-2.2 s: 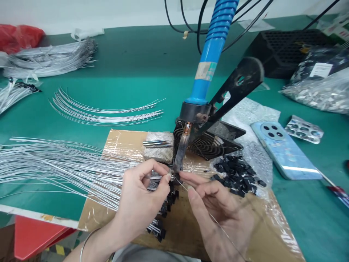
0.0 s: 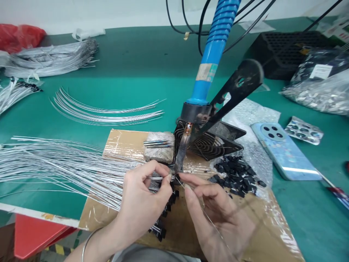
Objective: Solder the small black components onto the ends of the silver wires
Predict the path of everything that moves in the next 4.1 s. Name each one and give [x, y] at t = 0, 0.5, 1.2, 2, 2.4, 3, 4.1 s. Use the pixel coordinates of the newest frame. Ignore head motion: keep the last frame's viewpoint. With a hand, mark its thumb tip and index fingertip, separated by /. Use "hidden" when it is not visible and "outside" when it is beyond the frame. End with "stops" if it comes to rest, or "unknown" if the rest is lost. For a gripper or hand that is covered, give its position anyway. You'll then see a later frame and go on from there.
thin solder wire: [208, 217] [207, 217] [206, 216] [206, 216] [206, 216] [215, 213] hidden
left hand: [167, 177]/[170, 183] [167, 179]/[171, 185] [167, 178]/[170, 184] [168, 176]/[171, 183] [168, 177]/[171, 183] [161, 179]/[163, 185] [137, 125]/[137, 119]
right hand: [184, 193]/[190, 203] [183, 192]/[188, 200] [184, 191]/[188, 200] [184, 189]/[187, 200] [183, 191]/[187, 201] [196, 189]/[200, 198] unknown

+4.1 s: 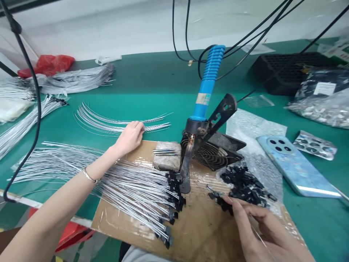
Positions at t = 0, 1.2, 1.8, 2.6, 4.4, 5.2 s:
thin solder wire: hidden hidden [205, 236] [212, 230] [215, 231] [226, 211]
small bunch of silver wires: [131, 130] [121, 185] [149, 209] [149, 198] [144, 197] [164, 197]
left hand: [147, 135]/[147, 129] [141, 185]/[140, 191] [158, 210]/[159, 222] [162, 201]/[162, 209] unknown

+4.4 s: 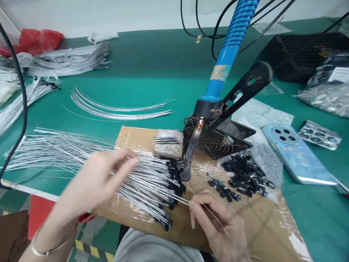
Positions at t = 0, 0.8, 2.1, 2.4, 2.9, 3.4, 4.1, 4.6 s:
thin solder wire: [214, 216] [226, 198] [215, 204] [215, 205] stops
small bunch of silver wires: [143, 185] [163, 185] [166, 188] stops
right hand: [191, 201]/[194, 222] [245, 191]/[206, 189] [192, 191]/[186, 194] [191, 191]/[186, 194] [191, 192]/[186, 197] [192, 189]/[185, 194] [188, 190]/[183, 189] [189, 190]/[184, 191]

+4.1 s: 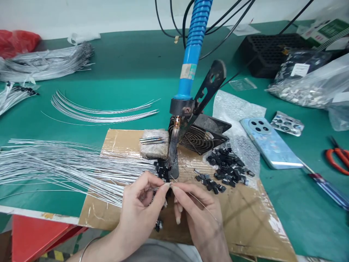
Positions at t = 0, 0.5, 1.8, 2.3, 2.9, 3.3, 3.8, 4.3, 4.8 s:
thin solder wire: [199, 202] [200, 203] [202, 204] [199, 205] [228, 202] [238, 208] [215, 198] [209, 208] [206, 205]
small black component: hidden hidden hidden hidden [196, 171] [199, 175] [183, 184] [175, 185] [174, 185]
right hand: [175, 189]/[171, 188] [175, 189]/[172, 191] [177, 191]/[173, 193] [178, 191]/[173, 193] [198, 170]/[200, 173] [198, 172]/[202, 175] [183, 180]/[184, 181] [176, 181]/[175, 185] [176, 182]/[175, 188]

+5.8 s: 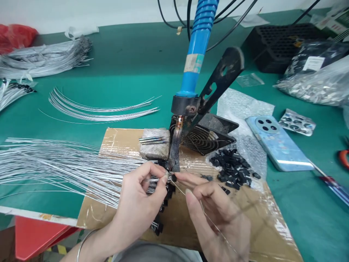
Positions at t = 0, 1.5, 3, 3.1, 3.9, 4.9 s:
thin solder wire: [203, 211] [204, 204] [204, 206] stops
small bunch of silver wires: [154, 180] [152, 171] stops
small black component: [172, 178] [171, 169] stops
left hand: [165, 178]/[165, 186] [165, 168]/[165, 175] [164, 170]/[165, 178] stops
right hand: [188, 191]/[193, 206] [186, 179]/[191, 195] [184, 181]/[189, 196] stops

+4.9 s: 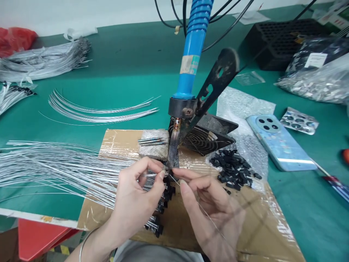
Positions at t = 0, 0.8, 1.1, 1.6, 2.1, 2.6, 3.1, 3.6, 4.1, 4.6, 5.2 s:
thin solder wire: [203, 210] [201, 209] [200, 209] [200, 209] [201, 211] [201, 211] [271, 200] [265, 198] [252, 209] [236, 223] [197, 213]
small bunch of silver wires: hidden hidden hidden hidden hidden hidden hidden [113, 116] [101, 107] [92, 175] [115, 190]
left hand: [163, 172]/[164, 181] [162, 173]/[164, 180] [162, 174]/[164, 181] [162, 174]/[164, 181] [162, 174]/[164, 182] [162, 175]/[164, 183] [128, 154]/[133, 151] [130, 122]/[129, 117] [105, 106]/[108, 110] [106, 177]/[101, 184] [121, 187]/[118, 196]
right hand: [182, 185]/[186, 198] [180, 184]/[182, 197] [179, 185]/[183, 196] [180, 185]/[183, 196] [178, 185]/[180, 193] [180, 185]/[182, 196] [318, 196]/[261, 186] [298, 188]/[253, 187] unknown

